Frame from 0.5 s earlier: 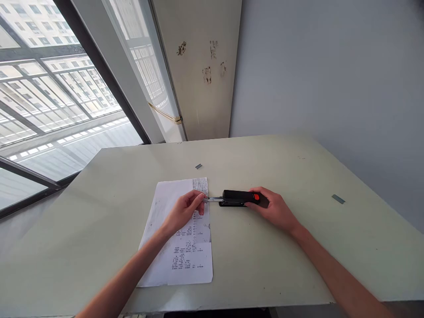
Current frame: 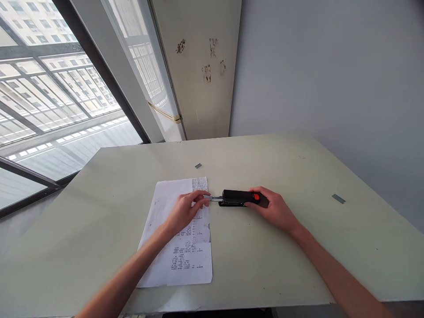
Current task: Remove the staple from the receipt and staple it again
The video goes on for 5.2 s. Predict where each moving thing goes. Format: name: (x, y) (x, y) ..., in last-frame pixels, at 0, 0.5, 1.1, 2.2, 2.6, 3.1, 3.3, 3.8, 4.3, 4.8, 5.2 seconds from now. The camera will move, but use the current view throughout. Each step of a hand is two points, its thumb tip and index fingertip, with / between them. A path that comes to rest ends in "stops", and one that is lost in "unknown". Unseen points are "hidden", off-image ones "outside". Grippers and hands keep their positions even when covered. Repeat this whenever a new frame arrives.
black stapler with red button: (242, 198) (242, 198) (242, 198) (243, 203) (243, 203) (243, 203) (242, 204) (243, 204) (241, 201) (239, 203) (231, 206)
white paper receipt: (177, 234) (177, 234) (177, 234) (177, 234) (177, 234) (173, 232) (172, 234) (179, 238) (186, 239) (182, 243) (176, 242)
left hand: (207, 198)/(210, 197) (210, 198)/(212, 198) (210, 199)/(212, 198) (227, 211)/(222, 208) (229, 209)/(220, 208) (194, 181)/(191, 179) (186, 180)/(182, 183) (195, 181)/(194, 186) (199, 181)/(200, 181) (215, 245)/(223, 219) (218, 244)/(225, 217)
right hand: (247, 202)/(248, 196) (247, 202)/(248, 196) (247, 202)/(248, 197) (247, 205)/(245, 199) (247, 205)/(245, 200) (246, 206)/(246, 200) (246, 207)/(246, 201) (246, 207)/(246, 200) (243, 206)/(243, 199) (231, 183)/(227, 185) (217, 183)/(214, 187)

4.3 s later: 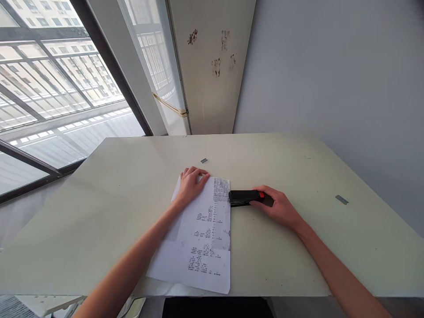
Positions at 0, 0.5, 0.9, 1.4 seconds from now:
black stapler with red button: (250, 197) (249, 199) (241, 202) (236, 203)
left hand: (208, 175)/(208, 176) (224, 238)/(232, 214) (227, 237)/(234, 212) (228, 238)/(234, 216)
right hand: (252, 202)/(251, 196) (242, 179)/(236, 181) (228, 179)/(223, 182) (227, 186)/(221, 184)

